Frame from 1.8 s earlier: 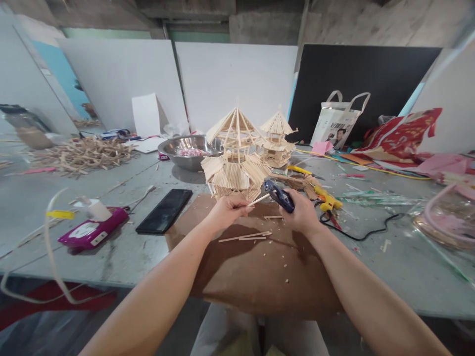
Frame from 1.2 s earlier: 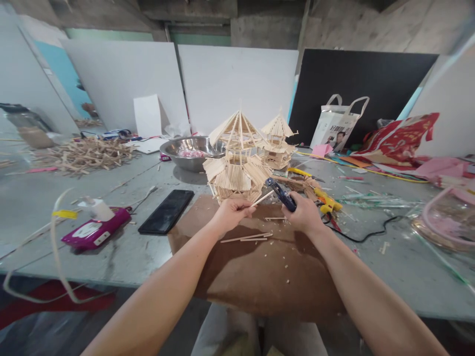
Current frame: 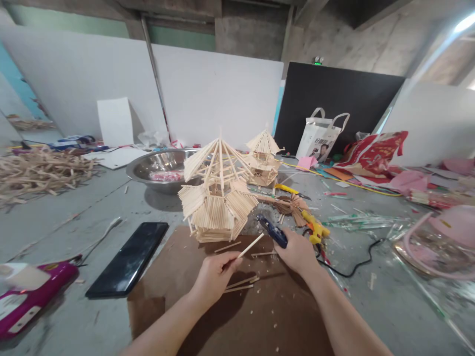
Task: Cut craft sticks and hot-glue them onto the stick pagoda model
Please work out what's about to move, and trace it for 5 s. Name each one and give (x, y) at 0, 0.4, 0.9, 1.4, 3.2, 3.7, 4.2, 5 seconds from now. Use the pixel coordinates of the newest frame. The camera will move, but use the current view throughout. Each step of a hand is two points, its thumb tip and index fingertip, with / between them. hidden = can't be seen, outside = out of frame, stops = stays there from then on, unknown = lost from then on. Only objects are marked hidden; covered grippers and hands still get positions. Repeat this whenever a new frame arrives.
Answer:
blue-handled cutter: (274, 232) (276, 234) (265, 254) (266, 271) stops
yellow hot glue gun: (315, 227) (315, 227) (315, 227) (313, 224) (248, 174) hidden hidden (249, 163)
thin wooden craft stick: (249, 247) (244, 239) (238, 238) stops
left hand: (240, 260)/(243, 265) (235, 253)/(238, 257) (231, 256)/(236, 255) (231, 259)/(234, 267) (228, 263)/(231, 275) stops
right hand: (278, 242)/(279, 238) (278, 241)/(278, 228) (270, 259)/(272, 240) (309, 228)/(318, 230) (244, 193)/(243, 185) unknown

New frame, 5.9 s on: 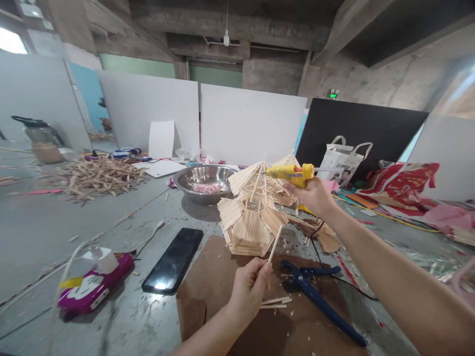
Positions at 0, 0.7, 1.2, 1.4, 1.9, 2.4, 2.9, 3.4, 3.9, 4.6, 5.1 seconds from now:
yellow hot glue gun: (294, 174) (317, 178) (311, 180) (309, 180) (298, 178) stops
thin wooden craft stick: (275, 245) (260, 204) (257, 188) stops
left hand: (269, 266)/(270, 280) (260, 219)/(257, 233) (260, 202)/(257, 213) (259, 201)/(257, 210) (259, 200)/(255, 209) (259, 198)/(256, 206) (260, 200)/(255, 209) (259, 200)/(255, 206) (258, 202)/(251, 199) (254, 200)/(252, 197) (255, 199)/(250, 196)
right hand: (286, 186)/(284, 184) (306, 189)/(310, 199) (301, 191)/(310, 206) (300, 191)/(310, 207) (291, 189)/(294, 195) (287, 189)/(292, 198) (287, 188)/(289, 195) (286, 189)/(289, 195) (286, 189)/(290, 196) (288, 190)/(297, 202) (287, 189)/(290, 198)

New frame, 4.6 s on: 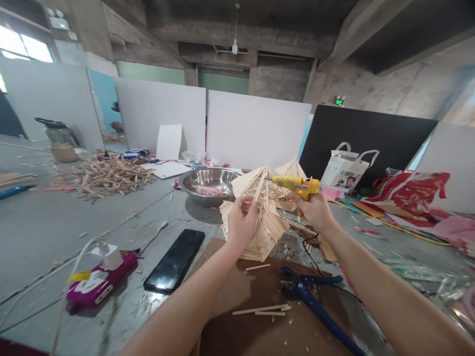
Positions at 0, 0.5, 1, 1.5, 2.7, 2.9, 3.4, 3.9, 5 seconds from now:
yellow hot glue gun: (298, 185) (298, 185) (295, 186) (294, 186) (342, 246) (348, 254) (345, 251) (342, 258) (348, 265)
thin wooden craft stick: (258, 310) (258, 310) (258, 310) (258, 310) (258, 310) (258, 310) (279, 305) (281, 308) (270, 253)
left hand: (256, 204)/(254, 201) (257, 203)/(252, 200) (256, 203)/(253, 200) (257, 203)/(252, 200) (274, 256)/(272, 269) (270, 262)/(272, 265) (277, 307)/(272, 303) (279, 310)/(272, 307) (275, 263)/(279, 254)

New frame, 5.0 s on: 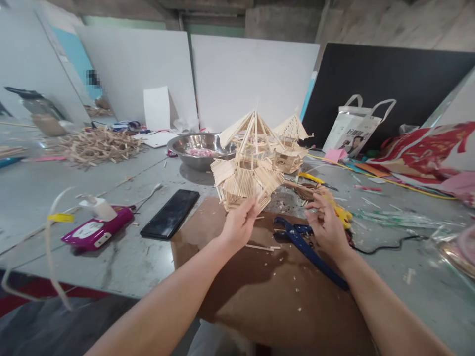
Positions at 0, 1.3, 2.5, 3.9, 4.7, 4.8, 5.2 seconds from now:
thin wooden craft stick: (256, 202) (244, 143) stops
left hand: (260, 209)/(265, 203) (248, 170)/(246, 160) (248, 164)/(248, 159) (245, 161)/(245, 158) (248, 156)/(240, 163) stops
right hand: (307, 214)/(312, 196) (303, 216)/(299, 209) (303, 216)/(298, 213) stops

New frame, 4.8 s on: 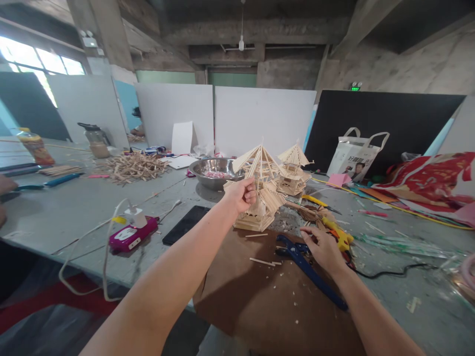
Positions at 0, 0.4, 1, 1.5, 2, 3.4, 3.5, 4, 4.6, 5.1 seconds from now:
blue-handled cutter: (298, 255) (298, 255) (298, 255) (298, 255) (298, 255) (308, 225) (321, 219) (315, 220) (322, 223) (297, 232)
thin wooden craft stick: (254, 167) (254, 167) (253, 168) (254, 168) (253, 167) (283, 209) (284, 208) (285, 211) (288, 213) (293, 217)
left hand: (255, 180)/(249, 184) (255, 180)/(249, 185) (251, 183)/(249, 183) (252, 182)/(252, 181) (252, 183)/(251, 182) (272, 221)/(273, 227) (272, 221)/(273, 226) (275, 225)/(277, 231) (276, 225)/(277, 230) (278, 229)/(281, 230)
right hand: (304, 234)/(299, 232) (303, 234)/(299, 232) (304, 234)/(299, 232) (303, 234)/(299, 232) (304, 234)/(299, 232) (313, 242)/(317, 240) (320, 235)/(323, 234) (309, 240)/(308, 237) (309, 236)/(307, 224) (301, 248)/(297, 225)

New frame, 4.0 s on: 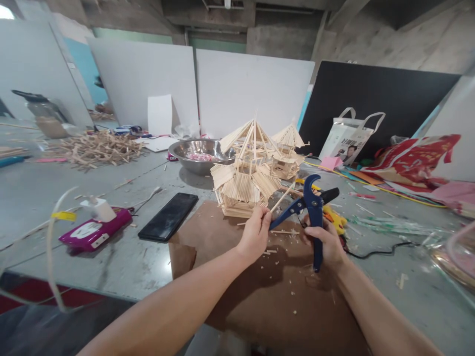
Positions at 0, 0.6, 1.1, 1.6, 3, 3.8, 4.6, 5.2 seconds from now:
blue-handled cutter: (313, 207) (320, 209) (293, 219) (288, 224) stops
thin wooden craft stick: (281, 198) (285, 199) (289, 204) (290, 207) (291, 207) (293, 208) (295, 211) (294, 206)
left hand: (270, 214)/(272, 220) (271, 214)/(272, 219) (273, 218)/(276, 219) (274, 221)/(282, 223) (276, 221)/(279, 227) (281, 222)/(285, 227) (279, 226)/(275, 234) (282, 219)/(281, 228)
right hand: (307, 228)/(305, 225) (306, 223)/(304, 211) (296, 236)/(292, 212) (292, 240)/(288, 217) (291, 238)/(288, 224) (291, 238)/(287, 221) (291, 240)/(286, 222) (294, 239)/(289, 225)

